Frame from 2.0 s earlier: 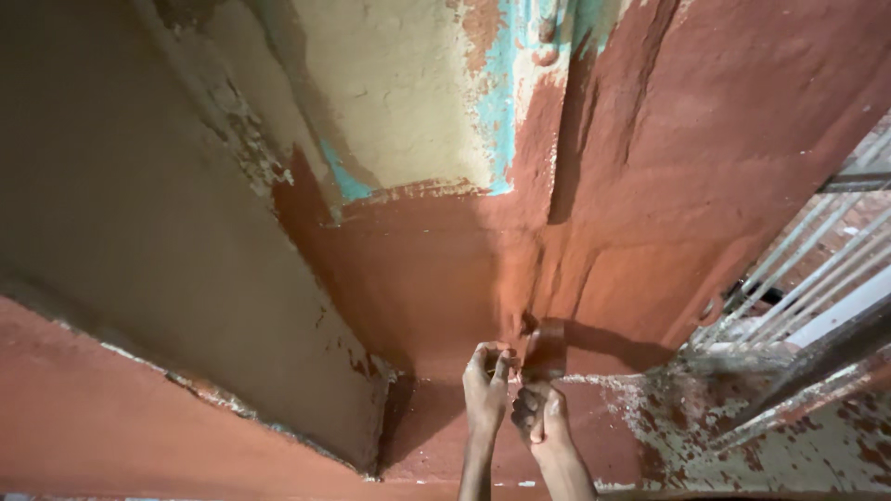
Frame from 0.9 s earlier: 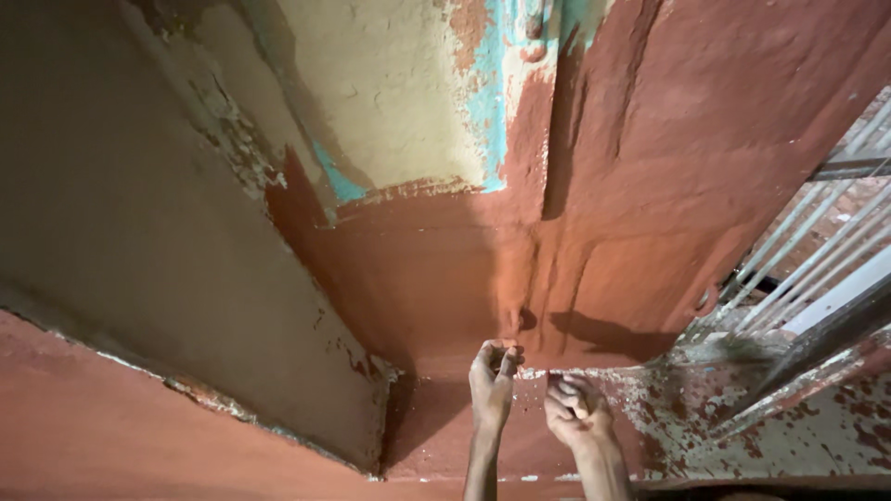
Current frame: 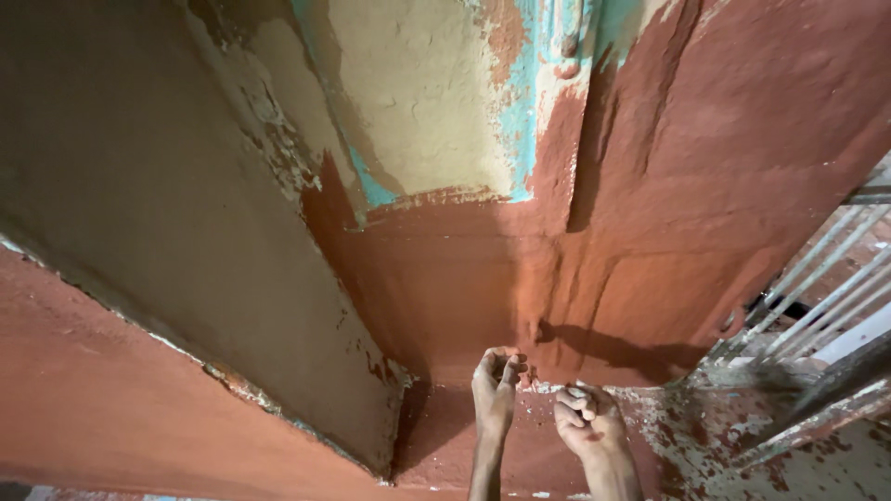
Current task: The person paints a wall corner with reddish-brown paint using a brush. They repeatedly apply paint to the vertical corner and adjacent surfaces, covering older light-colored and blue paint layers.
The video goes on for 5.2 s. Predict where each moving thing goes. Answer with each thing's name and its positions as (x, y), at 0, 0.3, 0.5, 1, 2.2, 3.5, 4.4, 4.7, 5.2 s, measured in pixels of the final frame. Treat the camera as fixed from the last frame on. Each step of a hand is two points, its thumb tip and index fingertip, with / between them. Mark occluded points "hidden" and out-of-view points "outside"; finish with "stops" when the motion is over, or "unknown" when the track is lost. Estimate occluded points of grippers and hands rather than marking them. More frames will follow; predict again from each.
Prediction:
wide paintbrush with wooden handle: (581, 397) (570, 337) (561, 334) (600, 384) (542, 335) (582, 397) (578, 396) (599, 326) (577, 396)
right hand: (584, 371)/(593, 387) (564, 372)/(561, 377) (561, 370)/(560, 374) (585, 364)/(586, 380) (558, 368)/(539, 373) (575, 412)/(593, 402) (570, 415)/(590, 408) (582, 359)/(616, 348) (564, 413)/(579, 413)

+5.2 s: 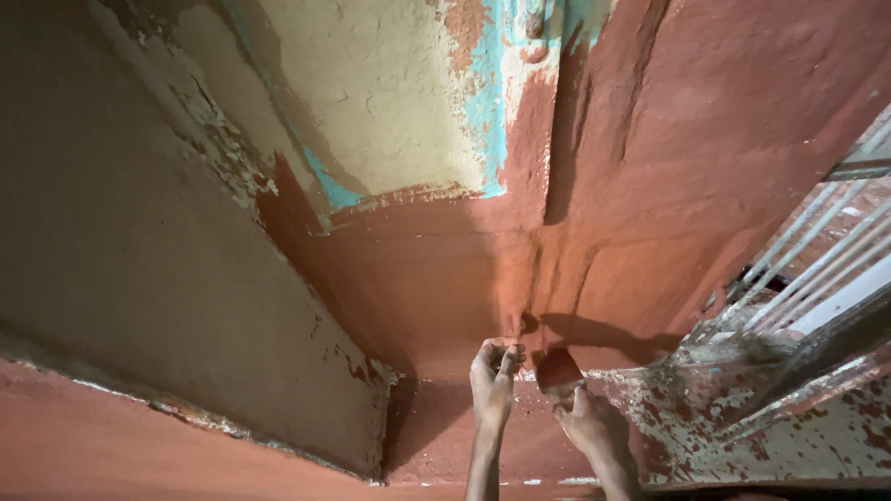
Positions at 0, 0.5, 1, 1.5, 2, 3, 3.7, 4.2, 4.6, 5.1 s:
wide paintbrush with wooden handle: (562, 383) (576, 313) (563, 352) (559, 345) (568, 325) (574, 325) (561, 372) (557, 349) (560, 339) (564, 378)
right hand: (551, 401)/(566, 399) (562, 353)/(582, 350) (562, 387)/(576, 378) (550, 380)/(573, 370) (556, 362)/(573, 368) (572, 356)/(565, 354) (558, 389)/(567, 389) (547, 377)/(555, 385) (561, 365)/(557, 363) (551, 389)/(557, 391)

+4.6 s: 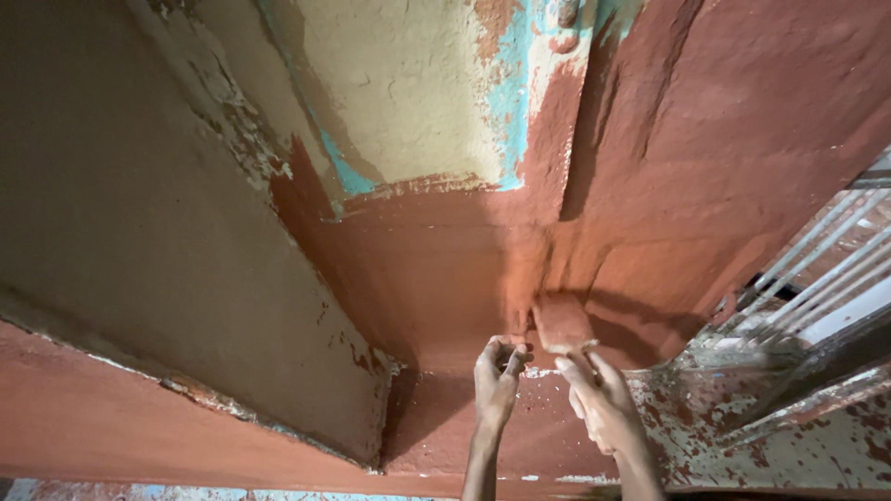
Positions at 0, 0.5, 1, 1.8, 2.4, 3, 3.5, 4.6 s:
wide paintbrush with wooden handle: (567, 337) (567, 376) (580, 315) (585, 313) (571, 338) (585, 369) (516, 331) (497, 333)
left hand: (521, 345)/(523, 344) (523, 343)/(520, 341) (520, 344)/(519, 343) (526, 347)/(524, 343) (546, 356)/(516, 317) (540, 357)/(516, 325) (528, 358)/(524, 333) (534, 368)/(525, 337)
right hand: (566, 362)/(562, 361) (554, 386)/(560, 389) (578, 355)/(565, 349) (575, 348)/(574, 356) (560, 351)/(547, 364) (580, 361)/(572, 382) (523, 378)/(536, 351) (504, 380)/(512, 385)

